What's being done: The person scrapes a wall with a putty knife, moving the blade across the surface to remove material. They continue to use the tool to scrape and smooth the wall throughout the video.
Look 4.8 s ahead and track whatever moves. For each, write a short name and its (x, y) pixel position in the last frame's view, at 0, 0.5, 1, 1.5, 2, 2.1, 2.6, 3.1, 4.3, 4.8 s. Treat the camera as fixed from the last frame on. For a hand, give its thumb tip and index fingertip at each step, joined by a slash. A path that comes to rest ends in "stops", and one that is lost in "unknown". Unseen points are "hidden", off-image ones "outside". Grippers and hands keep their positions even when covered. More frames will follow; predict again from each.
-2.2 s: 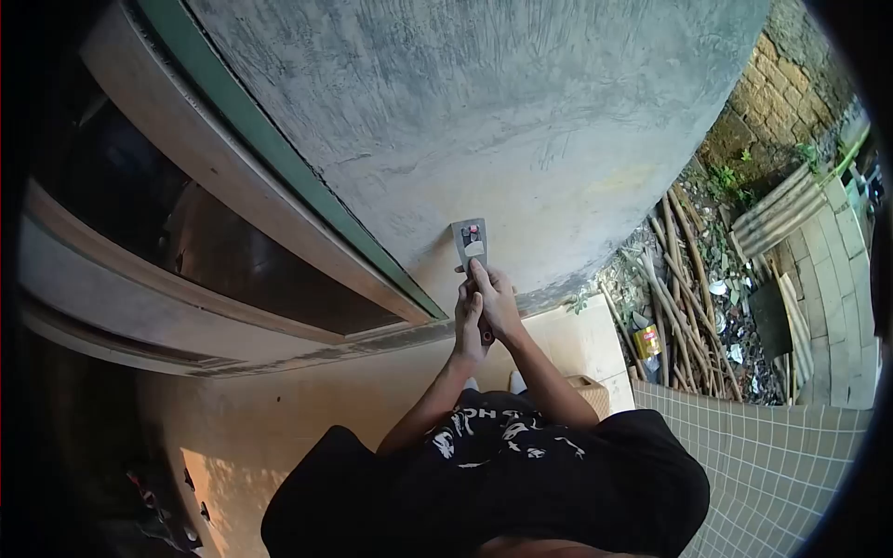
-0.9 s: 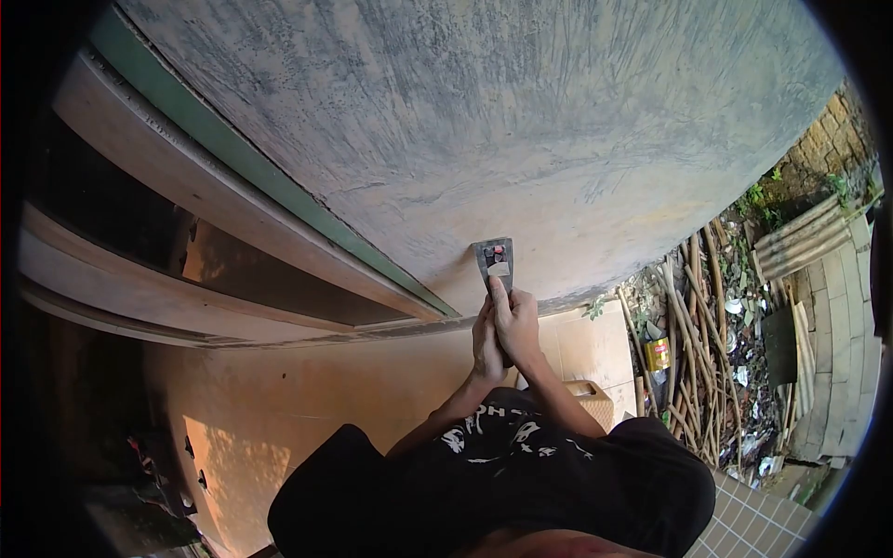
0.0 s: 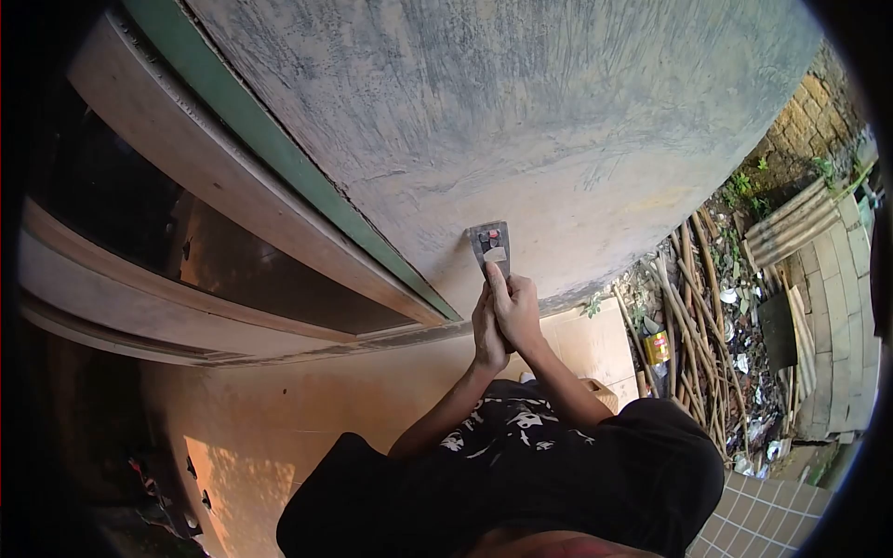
metal putty knife with red and black handle: (494, 258) (485, 235) (488, 253) (488, 255) (453, 298) (445, 297) (440, 263) (438, 255) (435, 252) (425, 244)
left hand: (483, 291)/(496, 269) (482, 284)/(496, 263) (485, 289)/(498, 268) (486, 296)/(496, 274) (450, 331)/(480, 351) (447, 330)/(473, 356) (443, 320)/(459, 343) (445, 311)/(459, 335) (444, 308)/(455, 334) (435, 303)/(454, 313)
right hand: (490, 269)/(494, 296) (479, 244)/(481, 275) (485, 263)/(485, 294) (484, 266)/(494, 301) (460, 272)/(449, 269) (437, 269)/(427, 274) (419, 260)/(430, 278) (417, 251)/(428, 270) (410, 243)/(420, 269) (397, 239)/(410, 263)

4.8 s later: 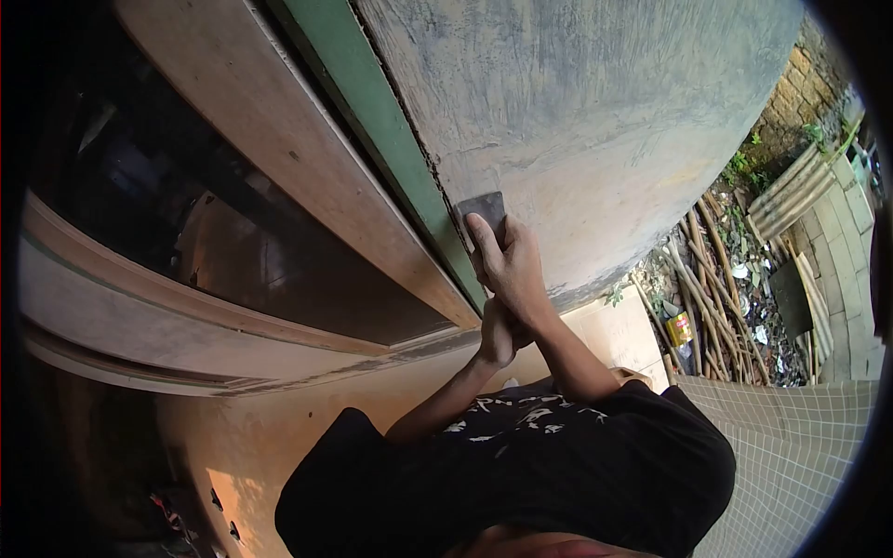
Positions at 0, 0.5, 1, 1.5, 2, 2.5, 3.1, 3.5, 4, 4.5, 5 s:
metal putty knife with red and black handle: (493, 227) (497, 233) (495, 200) (500, 205) (502, 199) (533, 243) (520, 238) (523, 235) (529, 236) (526, 230) (526, 216)
left hand: (501, 288)/(519, 297) (507, 296)/(525, 308) (488, 271)/(519, 301) (496, 280)/(525, 311) (505, 269)/(522, 307) (548, 316)/(554, 310) (507, 292)/(531, 321) (512, 289)/(540, 313) (523, 296)/(537, 324) (519, 289)/(551, 309) (522, 277)/(540, 309)
right hand: (475, 220)/(486, 244) (477, 226)/(488, 253) (484, 194)/(481, 219) (481, 197)/(487, 225) (476, 189)/(485, 226) (521, 246)/(526, 242) (509, 229)/(516, 247) (512, 223)/(517, 246) (517, 221)/(522, 244) (519, 224)/(521, 245) (513, 204)/(518, 231)

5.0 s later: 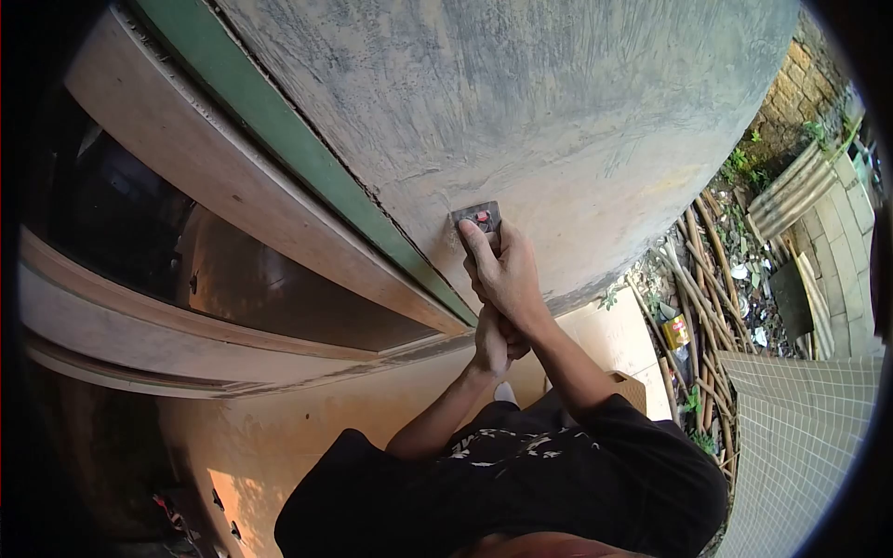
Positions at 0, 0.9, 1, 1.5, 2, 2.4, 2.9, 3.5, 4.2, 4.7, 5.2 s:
metal putty knife with red and black handle: (487, 234) (488, 250) (490, 241) (491, 229) (493, 249) (499, 244) (477, 257) (477, 244) (491, 290) (490, 247) (493, 238)
left hand: (489, 296)/(506, 328) (489, 305)/(504, 339) (490, 297)/(503, 334) (489, 287)/(502, 330) (494, 297)/(518, 319) (496, 302)/(518, 333) (470, 309)/(499, 323) (473, 296)/(507, 321) (485, 336)/(501, 344) (488, 308)/(518, 320) (500, 289)/(525, 301)
right hand: (466, 227)/(474, 253) (467, 241)/(475, 269) (467, 229)/(478, 258) (470, 221)/(478, 250) (468, 236)/(478, 264) (488, 241)/(490, 264) (461, 256)/(463, 264) (463, 242)/(468, 263) (487, 290)/(482, 291) (485, 247)/(487, 260) (479, 231)/(482, 248)

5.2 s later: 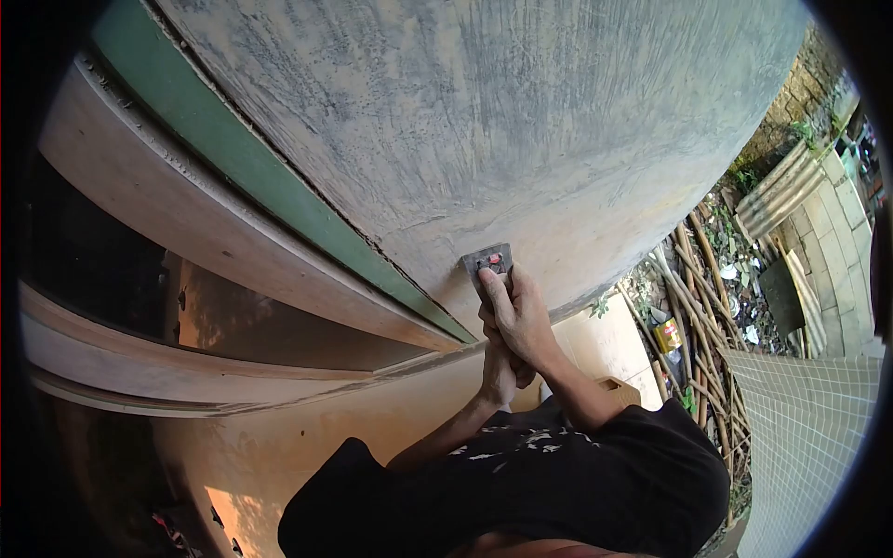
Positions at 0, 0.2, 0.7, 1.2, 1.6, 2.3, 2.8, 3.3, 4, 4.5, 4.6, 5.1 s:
metal putty knife with red and black handle: (495, 272) (495, 268) (494, 270) (490, 262) (490, 252) (497, 268) (500, 350) (494, 313) (499, 308) (505, 318) (504, 316) (498, 315)
left hand: (503, 322)/(527, 331) (503, 322)/(529, 338) (505, 328)/(525, 353) (501, 323)/(511, 359) (494, 316)/(521, 346) (506, 330)/(534, 365) (482, 372)/(530, 399) (488, 363)/(496, 319) (502, 348)/(517, 318) (490, 359)/(517, 328) (499, 366)/(522, 326) (508, 382)/(510, 323)
right hand: (484, 269)/(486, 285) (484, 264)/(486, 284) (482, 272)/(486, 289) (478, 264)/(480, 284) (475, 252)/(482, 275) (493, 280)/(498, 292) (503, 381)/(496, 379) (486, 340)/(486, 338) (520, 319)/(493, 346) (502, 350)/(505, 341) (506, 337)/(500, 342) (502, 335)/(496, 355)

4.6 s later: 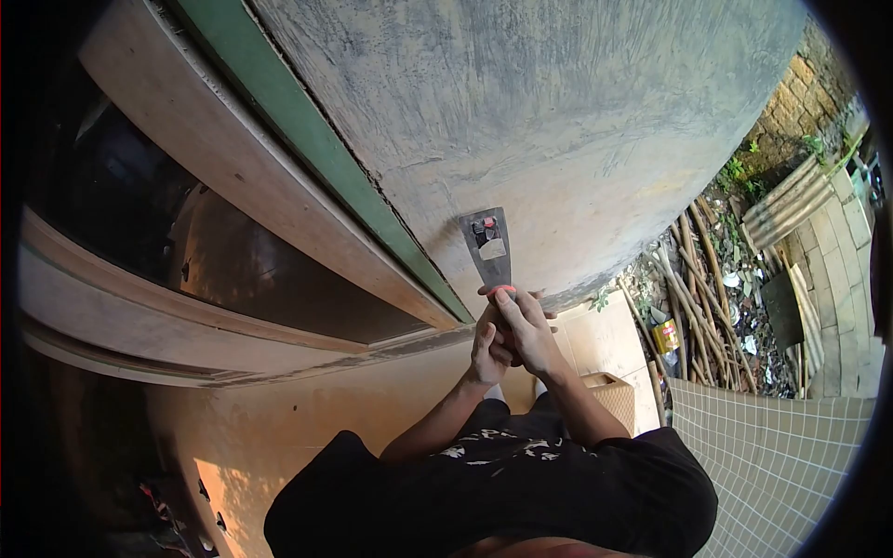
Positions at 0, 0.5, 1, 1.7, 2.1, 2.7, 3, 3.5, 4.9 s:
metal putty knife with red and black handle: (497, 275) (490, 273) (491, 275) (488, 252) (487, 260) (487, 271) (477, 269) stops
left hand: (488, 323)/(514, 289) (496, 340)/(502, 282) (489, 347)/(493, 300) (481, 331)/(497, 294) (465, 321)/(487, 296) (476, 351)/(500, 303) (445, 246)/(489, 242) (451, 229)/(503, 264) (458, 216)/(497, 255)
right hand: (497, 293)/(490, 300) (493, 291)/(487, 313) (491, 289)/(489, 319) (485, 268)/(480, 295) (486, 274)/(483, 302) (505, 283)/(482, 307) (490, 282)/(469, 312) (479, 287)/(471, 297) (485, 281)/(478, 278)

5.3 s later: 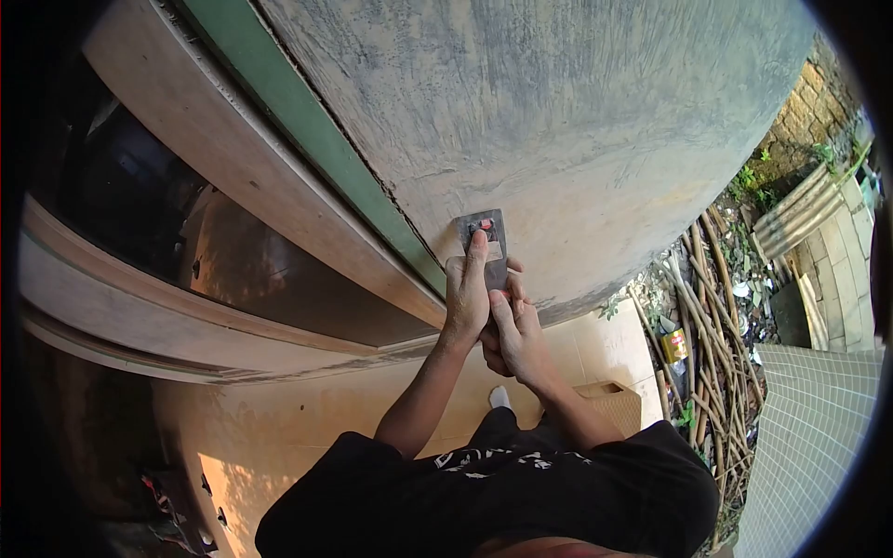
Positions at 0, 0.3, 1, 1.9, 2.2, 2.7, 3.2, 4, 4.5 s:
metal putty knife with red and black handle: (495, 276) (490, 273) (478, 258) (526, 260) (518, 247) (526, 267) (556, 287) (535, 258) (533, 258)
left hand: (474, 224)/(513, 266) (467, 226)/(507, 266) (457, 210)/(497, 249) (513, 235)/(545, 276) (503, 226)/(541, 259) (510, 242)/(544, 281) (562, 343)/(571, 349) (527, 321)/(536, 346) (532, 317)/(551, 332)
right hand: (495, 288)/(488, 284) (489, 284)/(481, 287) (485, 275)/(474, 296) (526, 278)/(515, 284) (517, 264)/(508, 273) (529, 282)/(520, 301) (560, 291)/(544, 290) (531, 248)/(531, 266) (529, 244)/(533, 262)

